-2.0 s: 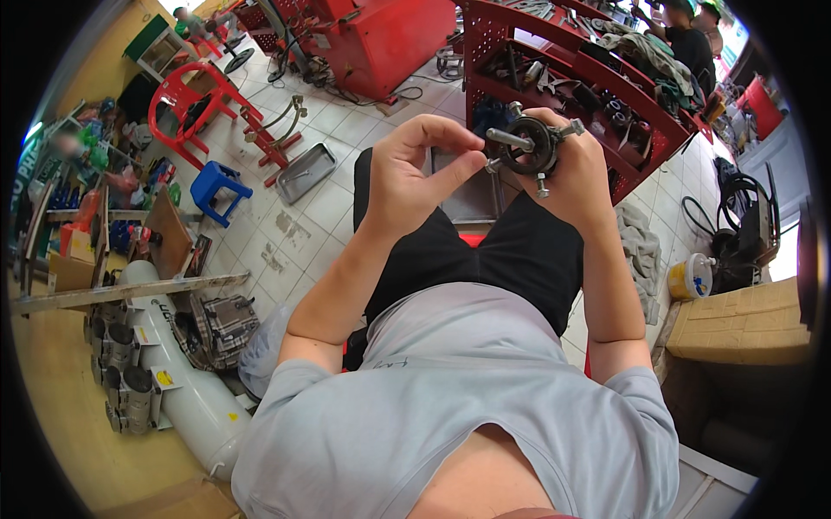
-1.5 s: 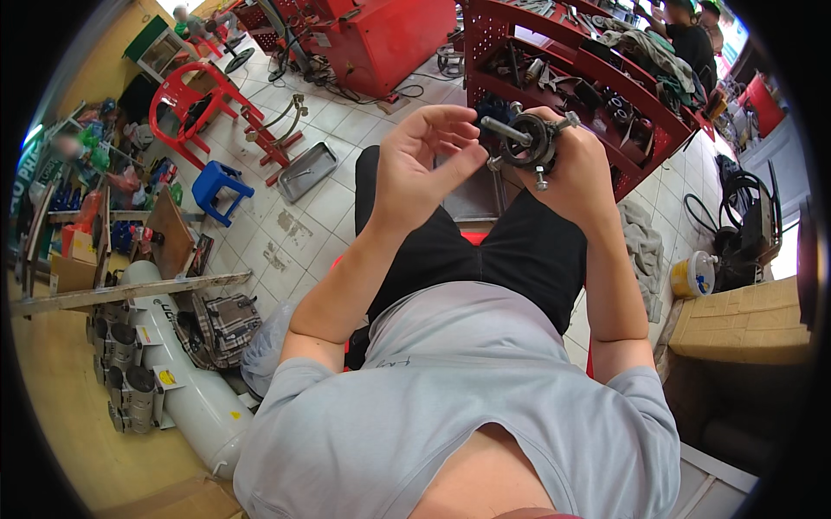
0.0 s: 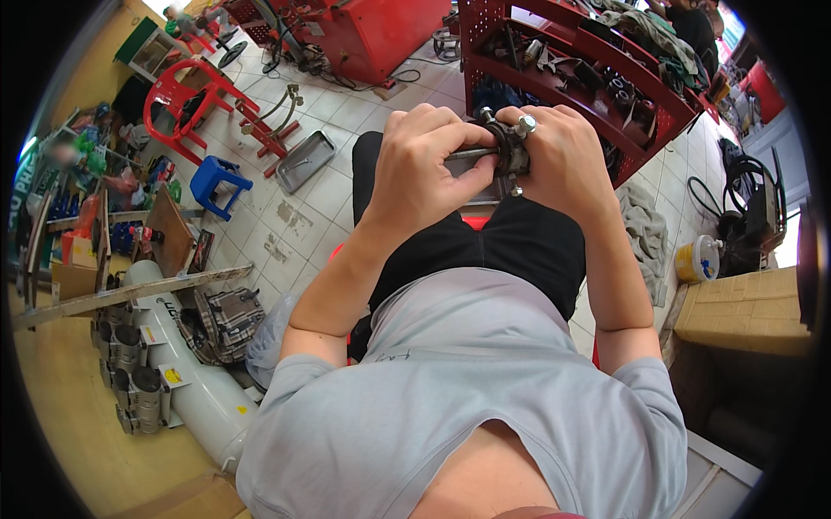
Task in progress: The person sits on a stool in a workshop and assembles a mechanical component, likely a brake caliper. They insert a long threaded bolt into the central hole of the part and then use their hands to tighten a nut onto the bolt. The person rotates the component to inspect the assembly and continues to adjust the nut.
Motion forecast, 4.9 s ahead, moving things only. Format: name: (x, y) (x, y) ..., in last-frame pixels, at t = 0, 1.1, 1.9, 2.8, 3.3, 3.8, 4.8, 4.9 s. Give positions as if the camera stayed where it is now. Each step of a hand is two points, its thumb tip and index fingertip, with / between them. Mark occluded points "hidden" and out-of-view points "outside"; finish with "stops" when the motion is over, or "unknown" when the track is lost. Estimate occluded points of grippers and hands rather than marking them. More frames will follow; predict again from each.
left hand: (485, 160)/(484, 145) (476, 154)/(478, 136) (470, 160)/(475, 136) (489, 177)/(488, 135) (495, 178)/(490, 140) (501, 179)/(492, 138) stops

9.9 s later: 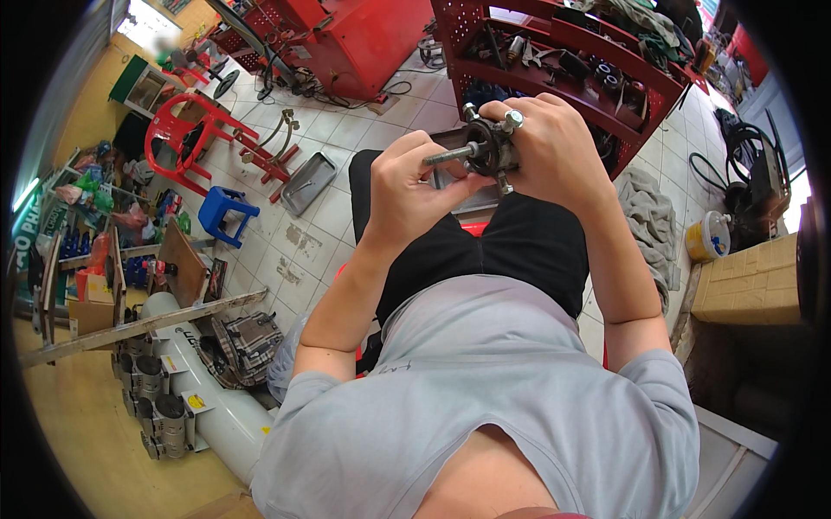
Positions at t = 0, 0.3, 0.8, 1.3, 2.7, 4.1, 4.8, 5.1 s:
left hand: (483, 180)/(460, 151) (484, 175)/(458, 157) (482, 179)/(459, 148) (483, 176)/(460, 154) (480, 179)/(451, 152) (482, 179)/(454, 153) (489, 176)/(463, 130) (473, 179)/(451, 153)

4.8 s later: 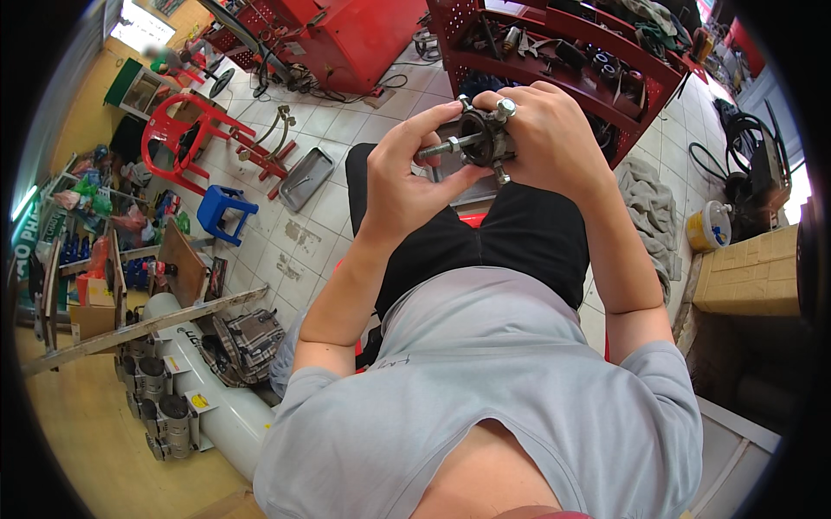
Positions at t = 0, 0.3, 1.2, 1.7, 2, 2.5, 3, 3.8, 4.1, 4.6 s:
round metal puller with side screws and long threaded bolt: (483, 136) (484, 136) (484, 134) (486, 135) (486, 134) (489, 132) (496, 126) stops
small silver hex nut: (453, 144) (453, 143) (452, 142) (450, 141) (449, 141) (453, 137) stops
left hand: (485, 166)/(458, 120) (470, 170)/(447, 145) (481, 164)/(439, 152) (487, 159)/(437, 149) (482, 166)/(435, 150) (488, 162)/(438, 138) (479, 162)/(445, 138) (479, 167)/(418, 91) (478, 160)/(418, 90) (471, 164)/(424, 101)
right hand: (501, 151)/(479, 107) (501, 151)/(480, 106) (500, 149)/(482, 105) (499, 149)/(482, 105) (499, 150)/(483, 105) (506, 144)/(487, 101) (516, 135)/(489, 93) (521, 137)/(494, 98) stops

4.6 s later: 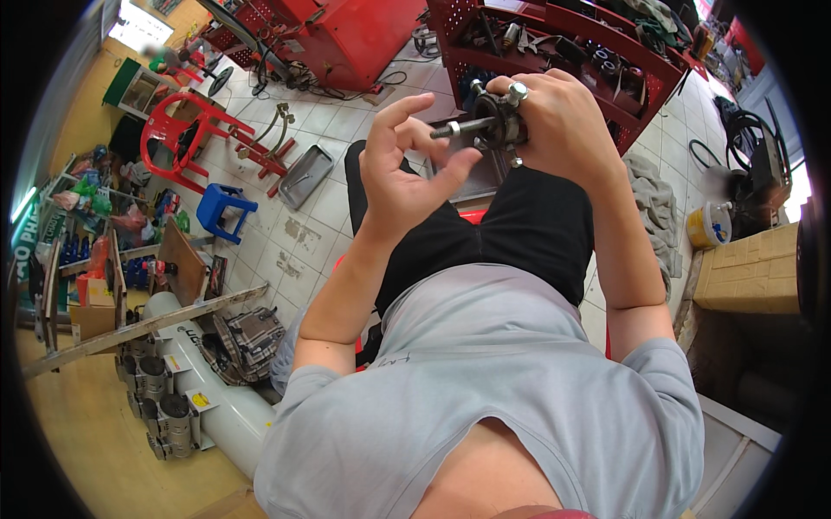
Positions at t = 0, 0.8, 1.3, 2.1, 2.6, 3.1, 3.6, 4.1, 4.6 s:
left hand: (470, 160)/(421, 97) (468, 157)/(444, 129) (466, 155)/(448, 135) (472, 160)/(444, 140) (465, 165)/(438, 147) (463, 155)/(443, 126) (461, 156)/(440, 129) stops

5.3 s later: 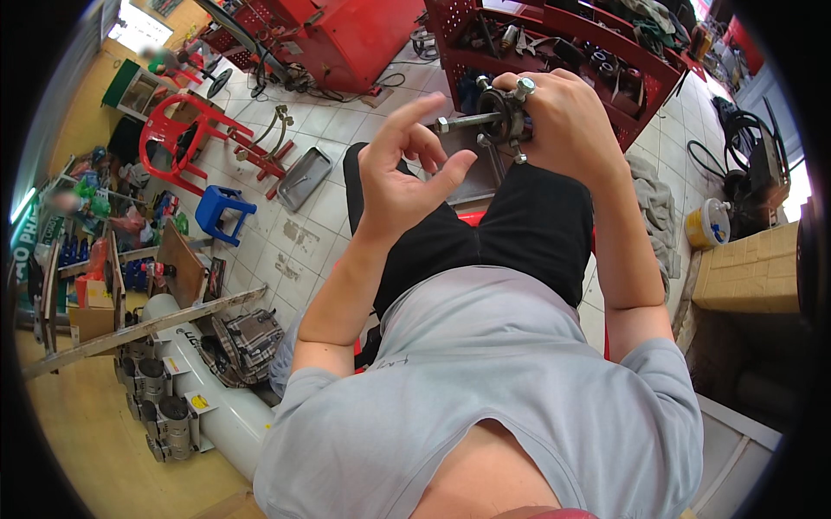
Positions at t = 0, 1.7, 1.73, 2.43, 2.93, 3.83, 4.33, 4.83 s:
left hand: (464, 151)/(435, 140) (448, 147)/(429, 119) (447, 146)/(426, 118) (442, 138)/(427, 126) (452, 144)/(437, 111) (439, 136)/(425, 111) (444, 134)/(430, 115) (441, 131)/(426, 127)

